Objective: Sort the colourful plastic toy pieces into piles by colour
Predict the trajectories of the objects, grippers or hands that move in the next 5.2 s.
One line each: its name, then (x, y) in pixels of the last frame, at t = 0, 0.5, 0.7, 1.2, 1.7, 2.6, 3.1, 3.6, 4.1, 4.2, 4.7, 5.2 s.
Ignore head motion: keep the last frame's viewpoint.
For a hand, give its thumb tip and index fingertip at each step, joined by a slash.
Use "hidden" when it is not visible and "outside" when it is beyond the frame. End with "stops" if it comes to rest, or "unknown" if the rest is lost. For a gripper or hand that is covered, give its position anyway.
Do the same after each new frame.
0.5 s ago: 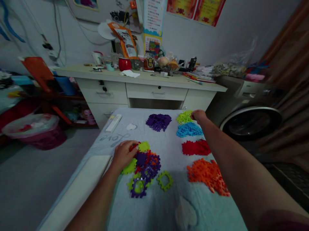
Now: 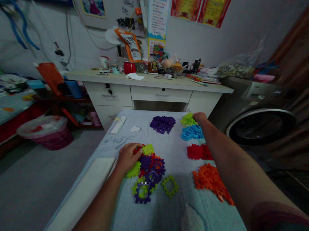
solid lime green square tile: (148, 150) (148, 150) (148, 150) (149, 151) (162, 144) (189, 115) (190, 118) hidden hidden hidden hidden hidden

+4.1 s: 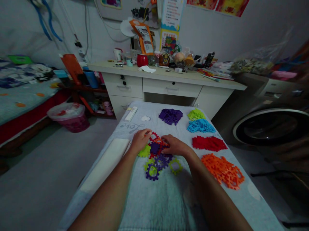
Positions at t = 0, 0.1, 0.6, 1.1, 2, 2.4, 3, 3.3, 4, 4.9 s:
purple open-frame tile: (161, 162) (161, 162) (161, 162) (161, 162) (172, 127) (172, 118) hidden hidden hidden hidden
purple cut-out tile: hidden hidden hidden (166, 137) (166, 137) (166, 137) (167, 137) (168, 137) (167, 136) (176, 125)
left hand: (151, 133)/(153, 132) (151, 133)/(153, 133) (151, 133)/(153, 132) (151, 132)/(153, 133) (151, 136)/(153, 133) (151, 136)/(152, 133) (151, 136)/(153, 133) (151, 136)/(153, 133) (158, 140)/(162, 136) (155, 134)/(156, 133)
right hand: (163, 153)/(160, 140) (162, 149)/(160, 141) (158, 153)/(159, 137) (153, 167)/(152, 148) (174, 131)/(175, 124) (171, 121)/(175, 115) (172, 137)/(172, 135) (174, 137)/(172, 138) (169, 136)/(167, 134) (177, 122)/(179, 120)

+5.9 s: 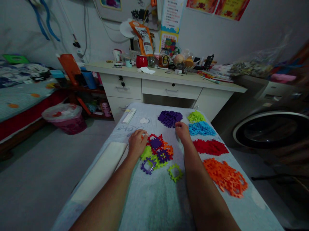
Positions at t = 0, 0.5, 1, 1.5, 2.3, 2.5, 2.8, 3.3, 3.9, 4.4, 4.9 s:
solid purple square tile: (155, 144) (155, 143) (163, 129) (172, 121) hidden hidden hidden hidden hidden hidden hidden
red toy tile: (160, 139) (160, 139) (160, 139) (160, 139) (161, 137) (163, 137) (165, 135) (207, 139) (212, 145) hidden hidden
purple window tile: (164, 156) (164, 156) (164, 156) (164, 156) (164, 156) (164, 156) (164, 156) (164, 156) (164, 156) (164, 156) (167, 149)
right hand: (174, 128)/(172, 125) (159, 146)/(156, 138) (165, 127)/(169, 127) (174, 123)/(178, 122) (163, 142)/(163, 136) (165, 141)/(163, 137) (170, 136)/(167, 138) (213, 139)/(208, 140) (214, 142)/(211, 140) (167, 163)/(163, 152) (173, 150)/(169, 150)

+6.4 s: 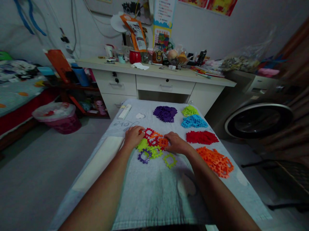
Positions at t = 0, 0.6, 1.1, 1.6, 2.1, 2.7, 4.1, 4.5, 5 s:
orange window tile: (164, 142) (183, 137) (215, 153) (217, 158) hidden hidden hidden hidden hidden
lime green square frame tile: (170, 160) (170, 160) (170, 160) (170, 160) (170, 160) (173, 157) (190, 109) hidden hidden
left hand: (143, 133)/(144, 130) (143, 133)/(144, 130) (143, 133)/(145, 131) (144, 133)/(144, 132) (144, 133)/(145, 132) (144, 133)/(145, 132) (145, 133)/(146, 132) (143, 129)/(145, 129) (139, 128)/(142, 127)
right hand: (165, 149)/(164, 140) (185, 143)/(182, 133) (216, 158)/(210, 147) (222, 163)/(217, 152) (179, 161)/(174, 150) (176, 163)/(172, 153) (195, 106)/(196, 104) (177, 119)/(175, 118) (155, 154)/(152, 146)

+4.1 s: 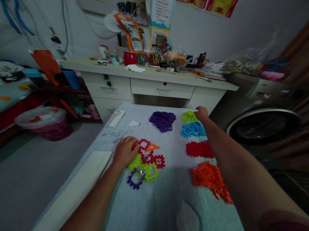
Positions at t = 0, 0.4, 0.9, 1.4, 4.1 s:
solid lime green square tile: (135, 162) (135, 162) (135, 162) (135, 161) (190, 116)
left hand: (138, 145)/(139, 144) (135, 142)/(138, 141) (131, 140)/(135, 138) (130, 138)/(133, 136) (134, 142)/(137, 140)
right hand: (195, 112)/(196, 109) (175, 129)/(173, 127) (148, 175)/(145, 163) (142, 161)/(132, 157) (198, 111)/(199, 112)

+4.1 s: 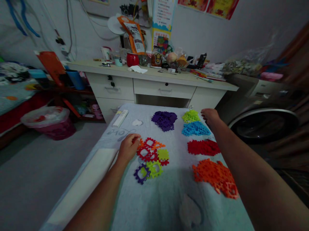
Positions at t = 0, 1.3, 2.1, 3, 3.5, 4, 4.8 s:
solid lime green square tile: (163, 155) (187, 117) (192, 114) hidden hidden hidden hidden
red window tile: (164, 160) (164, 160) (164, 160) (164, 160) (161, 159) (182, 149) (210, 147)
right hand: (199, 110)/(200, 111) (186, 123)/(188, 119) (193, 113)/(195, 113) (184, 120)/(180, 119) (165, 163)/(162, 156) (182, 155)/(181, 146) (208, 148)/(205, 142)

